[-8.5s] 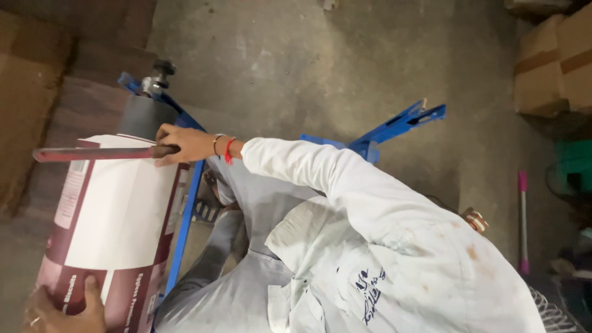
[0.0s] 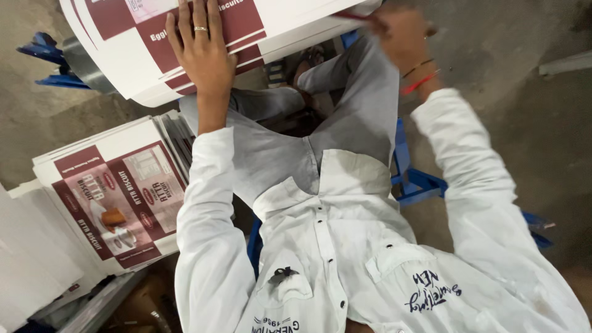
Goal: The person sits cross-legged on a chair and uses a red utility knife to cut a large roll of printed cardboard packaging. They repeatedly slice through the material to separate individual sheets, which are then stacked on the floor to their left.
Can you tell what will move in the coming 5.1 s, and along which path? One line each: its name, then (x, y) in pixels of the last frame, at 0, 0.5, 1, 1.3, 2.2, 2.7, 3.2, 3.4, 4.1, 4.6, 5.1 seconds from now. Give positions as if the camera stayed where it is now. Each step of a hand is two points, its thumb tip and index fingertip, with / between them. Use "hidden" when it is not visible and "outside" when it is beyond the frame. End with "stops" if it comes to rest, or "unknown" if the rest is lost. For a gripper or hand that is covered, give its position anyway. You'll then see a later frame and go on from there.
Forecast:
red knife with wooden handle: (375, 20) (383, 12) (373, 51) (361, 50) (317, 66) (365, 27) (305, 77) (310, 79) (372, 16) (279, 105) (274, 89)
bunch of cut printed biscuit-box sheets: (222, 23) (210, 14) outside (230, 10) (219, 5) outside (223, 11) (212, 1) outside (221, 4) (217, 5)
roll of printed cardboard packaging: (236, 54) (234, 46) (241, 32) (252, 61) (252, 61) (249, 33) (263, 63) (263, 63) (263, 63) (257, 64) (253, 65)
left hand: (218, 41)/outside (210, 18)/outside (209, 1)/outside (247, 55)/(212, 7) (210, 49)/(195, 11) outside (206, 58)/(199, 24) (195, 55)/(175, 6) (200, 44)/(184, 8) (205, 74)/(188, 37) (197, 49)/(175, 10)
right hand: (369, 22)/(372, 20) (385, 15)/(397, 20) (378, 55)/(382, 60) (354, 42)/(359, 62) (318, 42)/(312, 55) (365, 8)/(356, 20) (301, 51)/(296, 64) (305, 63)/(303, 77) outside/(365, 6) (266, 91)/(264, 102) (264, 75)/(262, 88)

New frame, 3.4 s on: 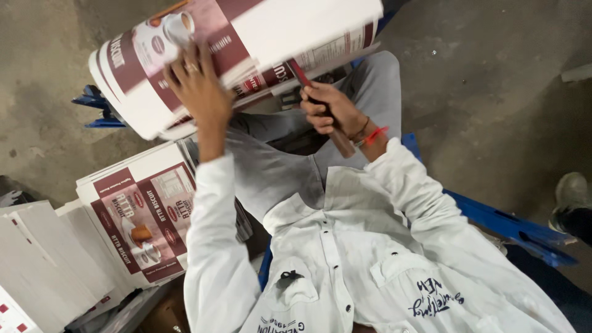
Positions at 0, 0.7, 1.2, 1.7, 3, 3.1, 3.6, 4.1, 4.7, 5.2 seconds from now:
red knife with wooden handle: (316, 102) (374, 44) (289, 126) (285, 111) (333, 61) (353, 49) (299, 97) (360, 36) (317, 109) (359, 58)
bunch of cut printed biscuit-box sheets: (231, 39) (239, 34) (239, 41) (235, 42) (191, 1) outside (234, 37) (207, 15) (228, 44) (238, 24)
roll of printed cardboard packaging: (264, 79) (264, 79) (263, 85) (263, 91) (261, 44) (260, 41) (260, 87) (260, 58) (264, 58) (268, 59)
left hand: (216, 84)/(201, 45) (220, 75)/(208, 47) (224, 100)/(211, 69) (218, 79)/(200, 48) unknown
right hand: (311, 87)/(310, 100) (377, 22)/(367, 36) (278, 113)/(276, 123) (275, 99)/(274, 111) (330, 59)/(325, 69) (350, 48)/(344, 58) (298, 76)/(294, 88) (356, 27)/(350, 40) (319, 88)/(314, 95) (360, 65)/(365, 67)

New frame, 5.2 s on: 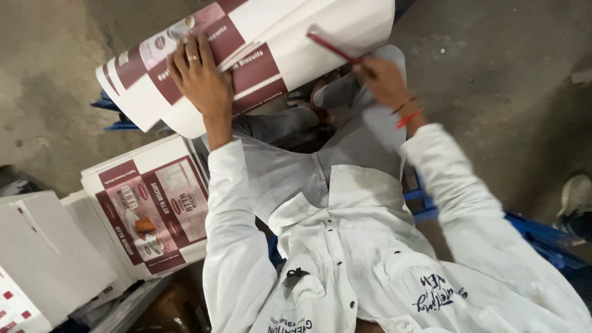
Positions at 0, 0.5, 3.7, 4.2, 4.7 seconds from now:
red knife with wooden handle: (356, 61) outside (288, 122) (362, 90) (357, 43)
bunch of cut printed biscuit-box sheets: (231, 30) (230, 16) (251, 25) (249, 50) (240, 44)
roll of printed cardboard packaging: (264, 65) (275, 49) (269, 52) (265, 88) (263, 85)
left hand: (217, 63)/(201, 31) (212, 47)/(203, 12) (223, 47)/(220, 38) (236, 84)/(212, 52) unknown
right hand: (357, 68)/(362, 69) outside (288, 126)/(301, 116) (362, 65)/(374, 91) (366, 39)/(361, 53)

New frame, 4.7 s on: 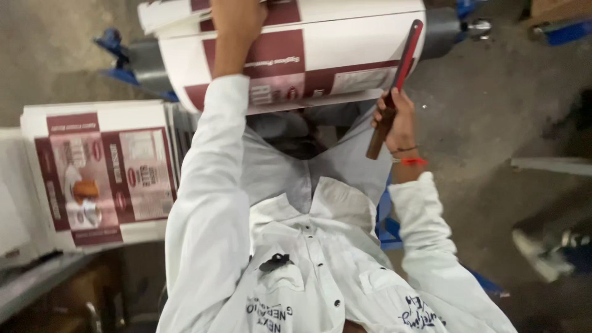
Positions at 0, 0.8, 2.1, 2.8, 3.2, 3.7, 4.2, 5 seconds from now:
red knife with wooden handle: (396, 90) (366, 148) (352, 187) stops
bunch of cut printed biscuit-box sheets: (293, 50) (282, 36) (283, 78) (325, 99) (332, 97) (313, 89) (247, 97) (216, 117)
right hand: (397, 89)/(388, 98) (355, 152)/(357, 167) (406, 87)/(401, 74) (415, 134)/(416, 110) (416, 129)/(416, 104) (391, 122)/(389, 114) (289, 231)/(286, 239) (319, 125)/(323, 116)

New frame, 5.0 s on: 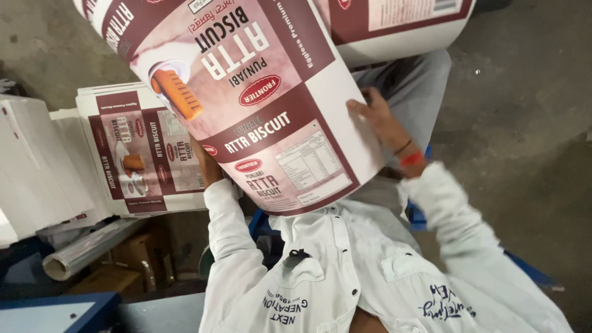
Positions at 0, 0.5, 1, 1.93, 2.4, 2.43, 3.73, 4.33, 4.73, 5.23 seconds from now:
bunch of cut printed biscuit-box sheets: (245, 97) (252, 40) (318, 18) (348, 62) outside outside outside outside outside outside
left hand: (189, 119)/(204, 109) (122, 114)/(126, 86) (135, 90)/(156, 74) (226, 91)/(216, 53) (324, 101)/(330, 91) (338, 102)/(344, 94) (342, 74)/(344, 59) outside (171, 36)/(167, 22) outside
right hand: (350, 103)/(355, 92) (418, 56)/(422, 24) (516, 29)/outside (498, 63)/(500, 11) unknown

